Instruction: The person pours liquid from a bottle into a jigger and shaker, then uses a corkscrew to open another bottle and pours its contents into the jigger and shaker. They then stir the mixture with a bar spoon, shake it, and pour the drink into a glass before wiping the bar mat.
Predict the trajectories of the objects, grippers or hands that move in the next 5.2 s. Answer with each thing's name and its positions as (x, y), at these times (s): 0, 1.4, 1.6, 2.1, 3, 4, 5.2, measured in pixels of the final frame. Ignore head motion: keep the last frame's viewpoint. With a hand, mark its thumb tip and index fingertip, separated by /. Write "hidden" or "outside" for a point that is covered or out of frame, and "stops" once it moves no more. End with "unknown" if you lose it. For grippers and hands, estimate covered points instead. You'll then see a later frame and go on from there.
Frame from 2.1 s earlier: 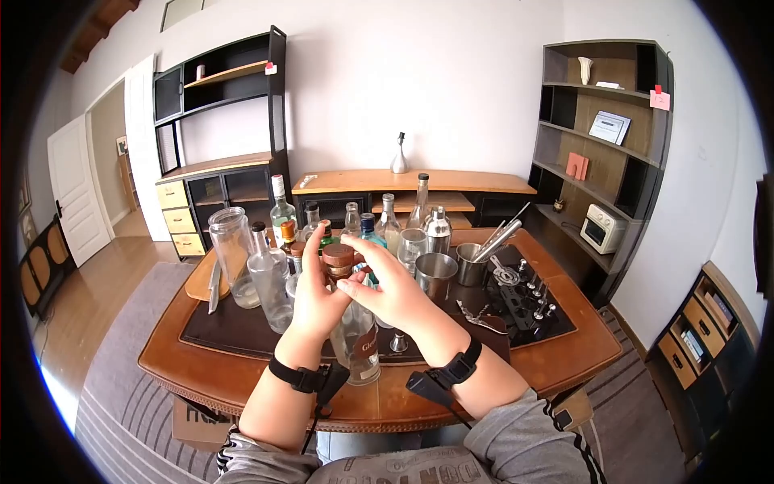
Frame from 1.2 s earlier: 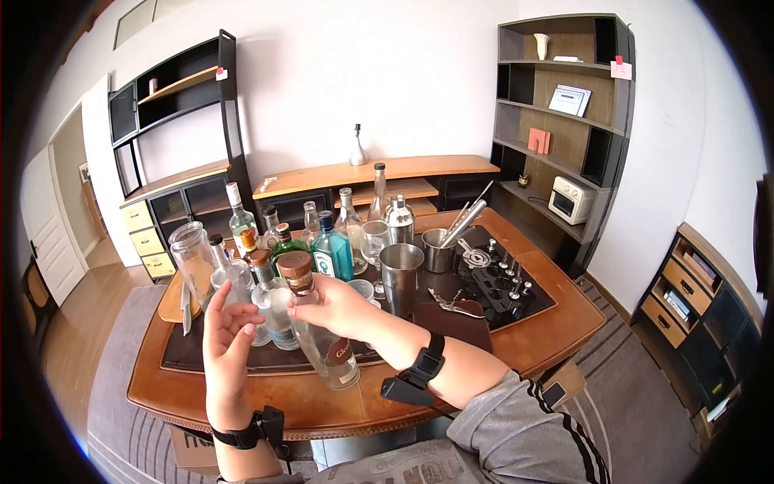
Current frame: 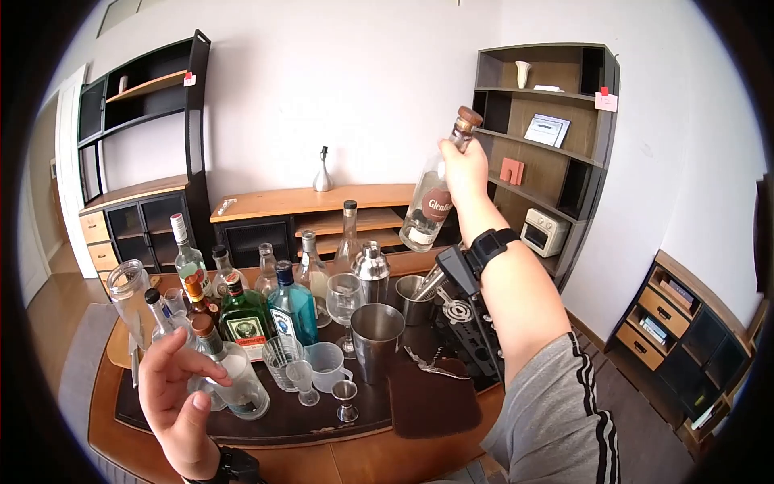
clear whisky bottle with brown label and stopper: (435, 194) (386, 249) (383, 248) (383, 248) stops
open steel shaker tin: (377, 339) (377, 339) (377, 339) (377, 339) (377, 339) (377, 339) (353, 396)
left hand: (203, 392)/(175, 322) (176, 355)/(160, 305) (175, 353)/(161, 306) (156, 366)/(145, 311) (325, 400)/(331, 368) (331, 397)/(320, 370) (377, 452)/(320, 372)
right hand: (443, 141)/(450, 147) (383, 220)/(390, 223) (378, 222)/(384, 223) (377, 228)/(379, 231) (586, 375)/(565, 351) (420, 339)/(420, 312) (408, 397)/(396, 365)

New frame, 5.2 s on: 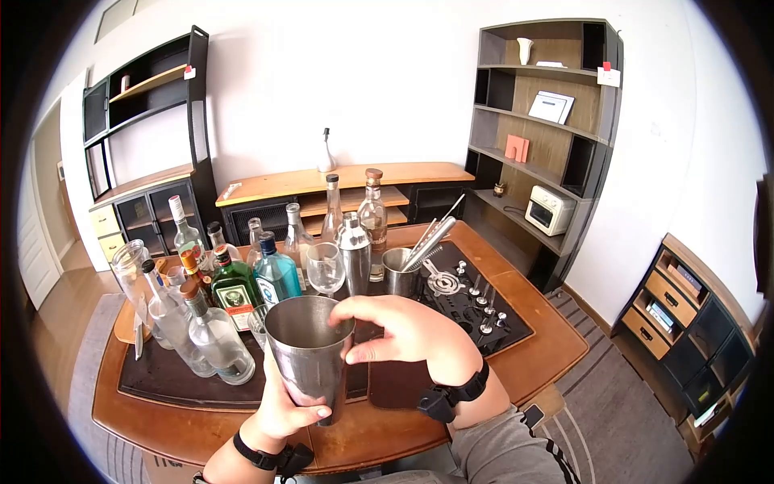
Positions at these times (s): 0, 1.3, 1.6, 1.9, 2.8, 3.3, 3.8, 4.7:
open steel shaker tin: (312, 356) (303, 341) (310, 334) (348, 354) (353, 378) (354, 380) (348, 391) (353, 391)
steel muddler with black tip: (428, 244) (405, 240) (399, 188) (412, 221) (335, 342) (341, 337) (321, 330) (349, 358)
left hand: (328, 413)/(284, 331) (313, 386)/(256, 322) (320, 391)/(251, 322) (344, 413)/(282, 329) (358, 419)/(340, 348) (360, 422)/(346, 350) (356, 424)/(348, 359) (344, 433)/(356, 372)
right hand: (348, 355)/(342, 322) (408, 209)/(418, 209) (420, 148)/(428, 147) (526, 145)/(511, 134) (317, 341)/(314, 322) (325, 339)/(329, 314) (305, 337)/(309, 314) (332, 335)/(338, 318)

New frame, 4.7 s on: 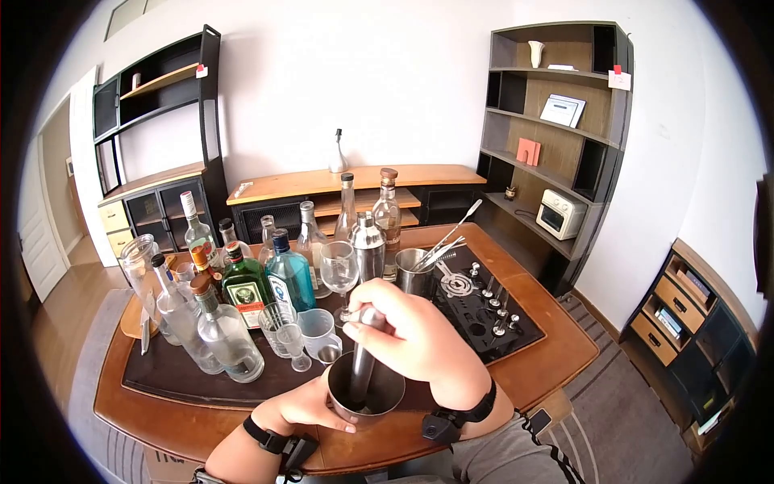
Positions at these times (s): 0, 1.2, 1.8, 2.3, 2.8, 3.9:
steel muddler with black tip: (364, 357) (349, 365) (352, 361) (343, 363) (360, 369) (358, 374)
right hand: (349, 333)/(355, 315) (331, 375)/(347, 357) (337, 359)/(351, 346) (332, 361)/(343, 346) (345, 369)/(353, 350) (346, 379)/(354, 363)

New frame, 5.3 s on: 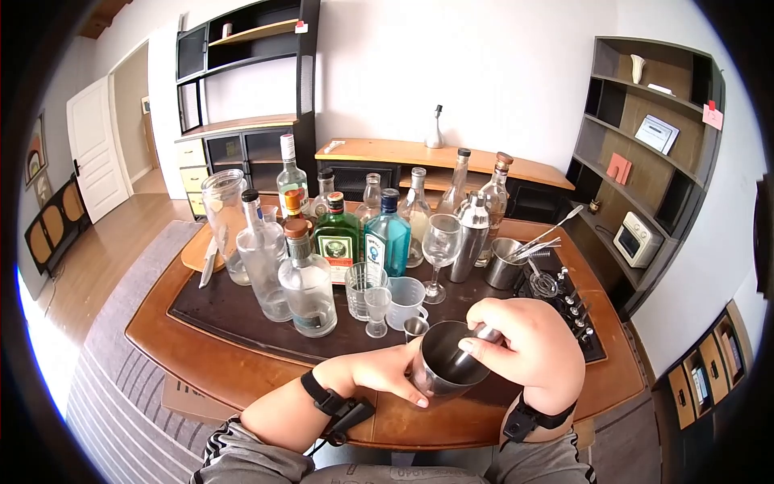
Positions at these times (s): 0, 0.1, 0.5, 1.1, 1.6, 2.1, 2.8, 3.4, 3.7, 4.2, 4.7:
steel muddler with black tip: (472, 347) (477, 343) (479, 338) (603, 293) (580, 303) (595, 319) (603, 324) (573, 230) (541, 241) (513, 227) (528, 230)
right hand: (470, 345)/(485, 328) (471, 343)/(486, 326) (465, 340)/(476, 323) (577, 290)/(589, 273) (634, 275)/(637, 257) (650, 297)/(653, 274) (651, 317)/(654, 291) (593, 228)/(600, 226) (550, 231)/(559, 228) (528, 204)/(537, 205) (548, 212)/(555, 208)

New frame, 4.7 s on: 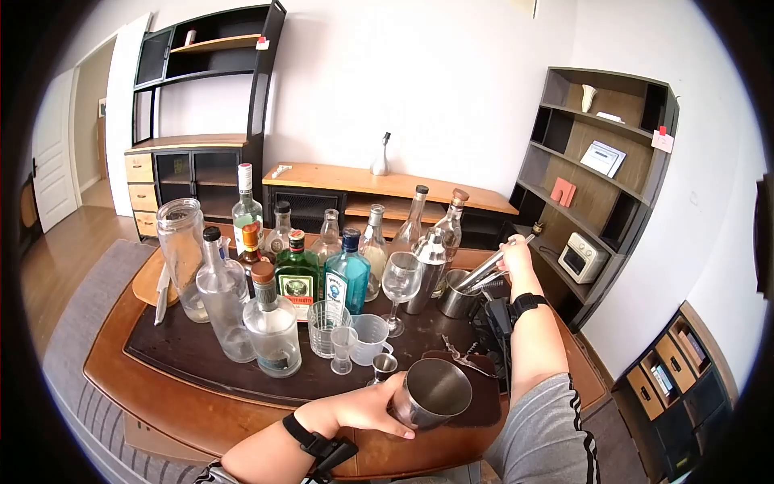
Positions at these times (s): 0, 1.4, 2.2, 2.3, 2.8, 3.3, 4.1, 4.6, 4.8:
open steel shaker tin: (432, 394) (431, 394) (427, 392) (429, 392) (417, 395) (422, 396) (287, 372) (222, 436) (245, 416)
coiled metal strainer spring: hidden hidden (529, 355) (521, 369) (445, 403) (437, 386) (300, 404) (159, 385) (177, 369)
steel cocktail strainer: hidden (497, 310) (512, 313) (512, 313) (512, 313) (512, 313) (516, 308) (503, 308) (502, 310)
left hand: (411, 436)/(421, 381) (413, 437)/(422, 385) (413, 435)/(419, 380) (415, 435)/(421, 379) (414, 435)/(423, 391) (410, 437)/(423, 387) (221, 397)/(314, 326) (235, 426)/(259, 413) (250, 412)/(300, 389)
right hand: (501, 244)/(508, 239) (499, 280)/(504, 271) (590, 337)/(616, 323) (578, 368)/(603, 355) (450, 401)/(454, 393) (456, 377)/(446, 365) (536, 333)/(542, 315) (525, 330)/(531, 310) (528, 326)/(532, 309)

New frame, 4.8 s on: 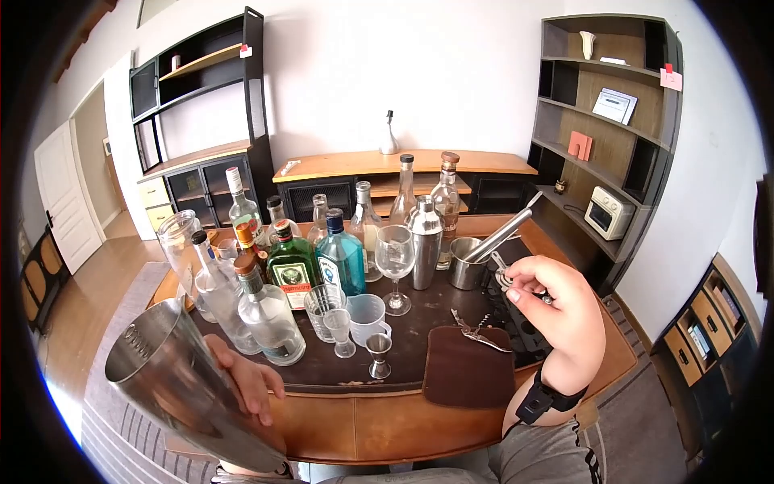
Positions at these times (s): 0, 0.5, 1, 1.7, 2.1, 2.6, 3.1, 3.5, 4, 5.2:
open steel shaker tin: (191, 387) (278, 311) (295, 314) (382, 364) (399, 363) (455, 310) (461, 301) (451, 308) (468, 309) (426, 311)
coiled metal strainer spring: (137, 345) (235, 315) (249, 300) (415, 381) hidden hidden hidden hidden hidden hidden
tall clear bottle with black cap: (221, 296) (221, 296) (221, 296) (221, 296) (221, 296) (222, 293) (191, 301) (187, 301) (200, 298) (211, 300)
left hand: (201, 386)/(236, 366) (299, 364)/(262, 292) (322, 369)/(286, 303) (395, 419)/(369, 338) (245, 358)/(193, 287) (239, 312)/(199, 274) (213, 310)/(168, 287) (208, 307)/(165, 290) (222, 309)/(178, 285) (223, 309)/(187, 287)
right hand: (513, 295)/(516, 275) (583, 263)/(590, 241) (693, 341)/(696, 324) (385, 408)/(387, 369) (422, 397)/(445, 340) (493, 334)/(538, 249) (489, 316)/(530, 240) (484, 322)/(524, 242) (498, 308)/(530, 247) (414, 309)/(450, 269)

